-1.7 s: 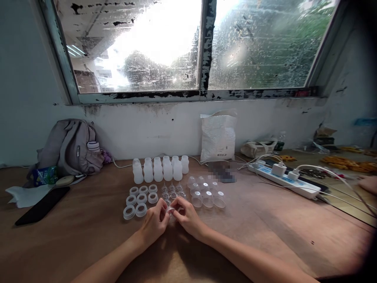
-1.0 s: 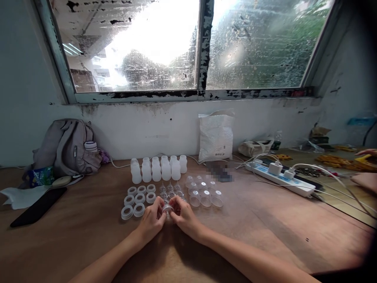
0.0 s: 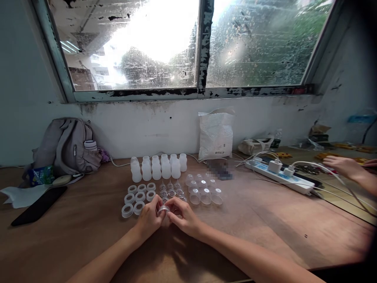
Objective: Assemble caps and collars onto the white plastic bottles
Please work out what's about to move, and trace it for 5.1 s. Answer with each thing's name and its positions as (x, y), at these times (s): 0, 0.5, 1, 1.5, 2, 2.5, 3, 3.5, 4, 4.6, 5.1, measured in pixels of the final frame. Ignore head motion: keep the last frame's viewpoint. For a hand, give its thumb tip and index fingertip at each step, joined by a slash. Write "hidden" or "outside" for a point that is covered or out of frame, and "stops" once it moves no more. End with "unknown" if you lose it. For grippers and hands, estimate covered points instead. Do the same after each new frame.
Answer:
white plastic bottle: (147, 170) (147, 170) (147, 170) (147, 170) (147, 170) (148, 170) (158, 185) (176, 207) (176, 207) (176, 208) (171, 214)
translucent screw collar: (164, 212) (164, 216) (164, 211) (165, 206) (168, 201) (171, 206) (177, 195) (182, 188) (175, 191) stops
clear silicone nipple: (164, 210) (165, 213) (167, 208) (169, 204) (173, 199) (174, 202) (181, 191) (187, 185) (177, 187) stops
left hand: (163, 210)/(162, 208) (161, 213)/(162, 211) (166, 209)/(164, 207) (167, 207)/(165, 201) (169, 203)/(167, 197) (148, 167)/(146, 164) (153, 180)/(152, 181) (177, 205)/(174, 203) (180, 211)/(174, 195) (184, 219)/(181, 200) (177, 223)/(178, 214)
right hand: (169, 213)/(165, 209) (169, 209)/(166, 207) (171, 201)/(172, 205) (173, 199)/(174, 203) (177, 195)/(178, 199) (177, 198)/(177, 202) (184, 190)/(182, 191) (191, 183)/(187, 182) (182, 191)/(177, 186) (179, 192)/(173, 185) (182, 186)/(172, 182)

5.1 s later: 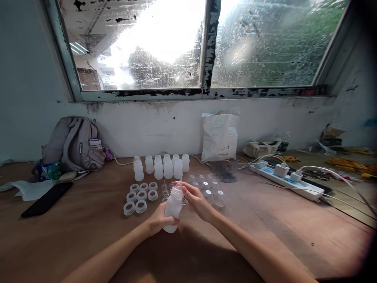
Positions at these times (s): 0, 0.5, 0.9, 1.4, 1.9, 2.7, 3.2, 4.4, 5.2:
white plastic bottle: (172, 214) (170, 216) (175, 212) (170, 204) (174, 220) (166, 205) (167, 204) (172, 207) (169, 205)
clear silicone nipple: (178, 186) (179, 187) (184, 194) (173, 183) (181, 191) (173, 183) (173, 184) (187, 191) (189, 191)
clear dome cap: (197, 196) (197, 196) (197, 196) (197, 196) (197, 196) (197, 196) (197, 196) (190, 186) (191, 190)
left hand: (177, 223)/(178, 214) (171, 222)/(178, 216) (178, 224)/(182, 209) (176, 211)/(175, 204) (183, 224)/(181, 215) (173, 210)/(173, 200) (177, 209)/(173, 201) (176, 208)/(173, 198) (173, 201)/(172, 197)
right hand: (183, 187)/(174, 182) (183, 195)/(173, 186) (177, 202)/(179, 192) (182, 202)/(173, 186) (180, 205)/(180, 196) (161, 191)/(163, 190) (187, 184)/(188, 185) (198, 186)/(191, 178) (196, 191)/(190, 182)

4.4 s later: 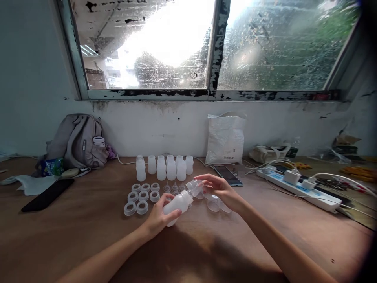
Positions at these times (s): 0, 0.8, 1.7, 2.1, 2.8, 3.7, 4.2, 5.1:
white plastic bottle: (176, 209) (173, 206) (169, 208) (166, 205) (172, 206) (152, 169) stops
translucent screw collar: (186, 198) (187, 196) (185, 203) (183, 201) (185, 198) (152, 159) stops
clear dome cap: (195, 188) (196, 192) (193, 201) (193, 201) (193, 194) (152, 154) (152, 157) (150, 157)
left hand: (180, 211)/(176, 200) (177, 203)/(175, 198) (174, 205)/(173, 201) (175, 204)/(171, 199) (179, 206)/(175, 200) (137, 178)/(138, 179) (141, 193)/(140, 196) (143, 201)/(140, 202)
right hand: (204, 188)/(197, 179) (202, 193)/(196, 183) (196, 207)/(190, 194) (195, 207)/(191, 195) (194, 198)/(187, 183) (147, 162)/(150, 154) (149, 164)/(150, 155) (151, 164)/(151, 158)

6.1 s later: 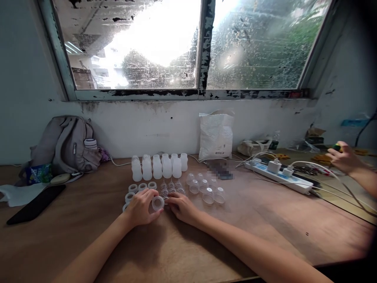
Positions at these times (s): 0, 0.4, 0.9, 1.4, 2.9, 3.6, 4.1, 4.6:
translucent screw collar: (157, 203) (159, 199) (163, 207) (164, 203) (168, 204) (172, 205) (174, 202) (175, 199)
clear silicone nipple: (167, 201) (165, 207) (165, 206) (164, 200) (168, 202) (172, 202) (174, 200) (175, 197)
left hand: (161, 208)/(159, 198) (161, 205)/(160, 193) (166, 213)/(166, 201) (162, 198)/(163, 199) (168, 202)/(168, 206) (174, 198)/(171, 201) (179, 203)/(172, 201) (177, 198)/(172, 196)
right hand: (171, 204)/(163, 203) (170, 214)/(161, 212) (175, 204)/(169, 204) (173, 206)/(165, 201) (168, 202)/(171, 203) (172, 201)/(175, 200) stops

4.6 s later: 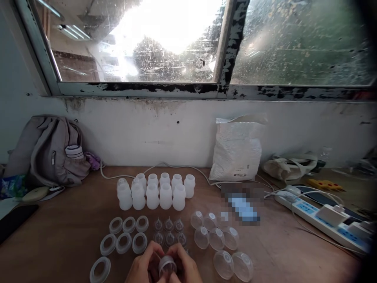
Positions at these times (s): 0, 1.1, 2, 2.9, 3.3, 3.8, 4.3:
translucent screw collar: (167, 267) (163, 281) outside outside (149, 273) outside (190, 260)
clear silicone nipple: (167, 265) (163, 278) outside outside (158, 268) outside (201, 261)
left hand: (170, 273)/(163, 263) outside/(161, 273) outside outside/(163, 278) (158, 270)/(156, 256) outside/(161, 270) (153, 222)/(152, 208)
right hand: (167, 272)/(168, 265) outside/(169, 276) outside outside outside outside/(169, 282) (207, 258)/(206, 255)

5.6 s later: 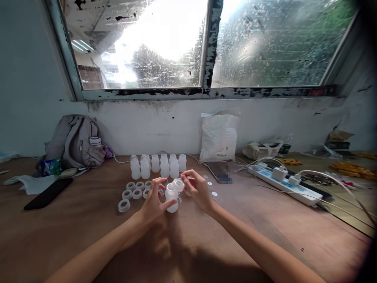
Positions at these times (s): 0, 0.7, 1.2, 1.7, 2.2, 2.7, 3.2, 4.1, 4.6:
white plastic bottle: (171, 200) (169, 208) (166, 212) (160, 194) (158, 194) (174, 206) (174, 217) (164, 201) (159, 194)
translucent screw collar: (178, 185) (171, 190) (175, 193) (163, 182) (160, 178) (179, 197) (180, 198) (161, 184) (166, 188)
clear silicone nipple: (182, 180) (172, 184) (178, 187) (166, 175) (161, 172) (182, 194) (182, 193) (163, 179) (170, 184)
left hand: (174, 200)/(168, 180) (176, 207)/(176, 198) (173, 206)/(177, 207) (168, 194)/(166, 190) (165, 191)/(165, 191) (177, 214)/(178, 203) (181, 222)/(182, 216) unknown
right hand: (182, 176)/(182, 179) (171, 188)/(168, 184) (179, 189)/(172, 187) (180, 184)/(174, 185) (183, 182)/(173, 179) (173, 193)/(172, 197) (172, 196)/(174, 196) (155, 187)/(156, 182) (180, 195)/(180, 186)

